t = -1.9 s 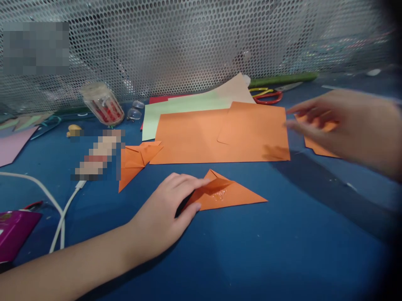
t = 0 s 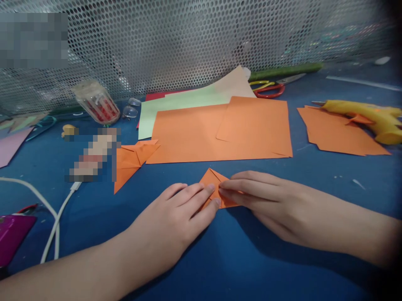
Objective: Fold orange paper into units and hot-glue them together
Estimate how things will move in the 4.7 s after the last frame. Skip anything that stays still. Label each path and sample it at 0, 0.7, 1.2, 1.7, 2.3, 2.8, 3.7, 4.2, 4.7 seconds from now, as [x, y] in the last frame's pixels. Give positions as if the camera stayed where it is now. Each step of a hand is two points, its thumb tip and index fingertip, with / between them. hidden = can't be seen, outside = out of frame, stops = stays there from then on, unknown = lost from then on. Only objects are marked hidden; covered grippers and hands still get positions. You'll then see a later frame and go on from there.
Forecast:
folded orange paper unit: [216, 191] [214, 192] [219, 191] [217, 194] [159, 155] [160, 157] [202, 195] [209, 206] [211, 211]
square orange paper sheet: [256, 123] [256, 123] [256, 123] [253, 122] [252, 123] [248, 125] [242, 143] stops
left hand: [196, 210]/[217, 203] [222, 248]/[223, 209] [213, 248]/[225, 207] [191, 203]/[213, 208] [174, 185]/[178, 146] [197, 206]/[208, 187] [185, 188]/[209, 178] [209, 213]/[215, 226] [203, 205]/[205, 218]
right hand: [249, 199]/[220, 205] [251, 200]/[212, 200] [249, 159]/[230, 145] [255, 136]/[254, 130] [249, 141]/[248, 126] [257, 136]/[248, 130] [236, 191]/[224, 183] [231, 213]/[242, 231] [226, 211]/[227, 216]

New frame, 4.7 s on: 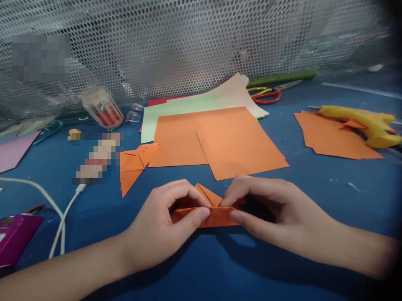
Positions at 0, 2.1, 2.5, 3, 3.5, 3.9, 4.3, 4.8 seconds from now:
folded orange paper unit: [210, 211] [140, 178] stops
square orange paper sheet: [239, 147] [242, 197] [238, 189] [244, 216] [254, 210] [253, 202] [249, 201] [249, 199]
left hand: [203, 206]/[205, 218] [208, 232]/[209, 210] [224, 263]/[212, 219] [213, 238]/[226, 225] [205, 226]/[223, 213] [226, 251]/[224, 219] [228, 265]/[210, 213] [211, 260]/[198, 209]
right hand: [225, 211]/[226, 216] [272, 170]/[253, 173] [223, 237]/[204, 194] [256, 230]/[223, 220] [246, 211]/[282, 233] [243, 188]/[276, 208] [243, 188]/[266, 205] [245, 187]/[270, 204]

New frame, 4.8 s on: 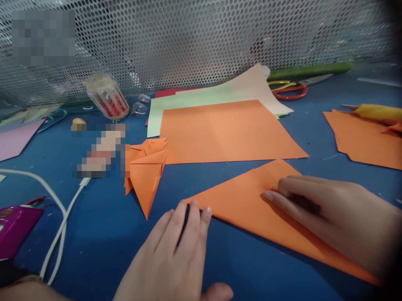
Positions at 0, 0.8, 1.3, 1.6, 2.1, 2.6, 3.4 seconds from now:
square orange paper sheet: [270, 209] [268, 208] [268, 208] [269, 209] [269, 209] [269, 209] [270, 201]
left hand: [225, 278]/[207, 213] [226, 276]/[207, 217] [219, 271]/[207, 216] [226, 271]/[209, 217] [229, 268]/[209, 215] [233, 271]/[213, 214] [228, 284]/[220, 217]
right hand: [264, 194]/[290, 214] [266, 196]/[287, 214] [264, 195]/[288, 213] [265, 195]/[291, 215] [266, 194]/[294, 217] [269, 194]/[297, 218] [274, 233]/[225, 232]

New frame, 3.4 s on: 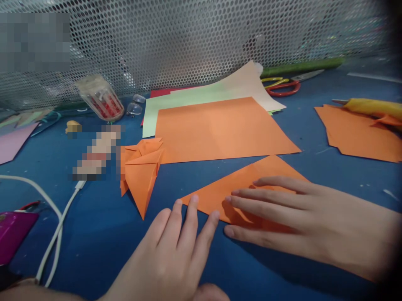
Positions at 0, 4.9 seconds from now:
square orange paper sheet: [264, 196] [250, 242]
left hand: [225, 280]/[216, 215] [213, 254]/[221, 207]
right hand: [268, 228]/[221, 229] [254, 227]/[235, 209]

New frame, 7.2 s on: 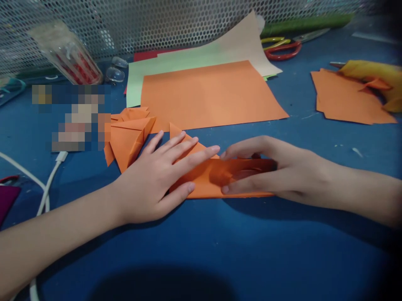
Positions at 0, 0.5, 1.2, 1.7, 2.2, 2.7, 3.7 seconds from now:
left hand: [187, 174]/[213, 149] [193, 175]/[218, 157] [200, 184]/[216, 164] [199, 187]/[216, 164] [198, 184]/[217, 164] [199, 188]/[214, 163] [198, 186]/[212, 161]
right hand: [227, 182]/[207, 163] [237, 178]/[224, 186] [250, 182]/[218, 193] [253, 187]/[201, 197] [247, 190]/[200, 200] [250, 188]/[201, 198] [251, 203]/[231, 207]

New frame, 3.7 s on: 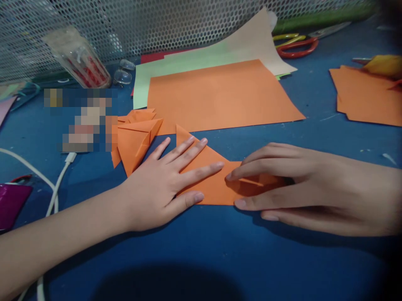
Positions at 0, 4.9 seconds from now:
left hand: [206, 191]/[220, 164] [101, 111]/[88, 102]
right hand: [265, 212]/[241, 215] [248, 213]/[220, 167]

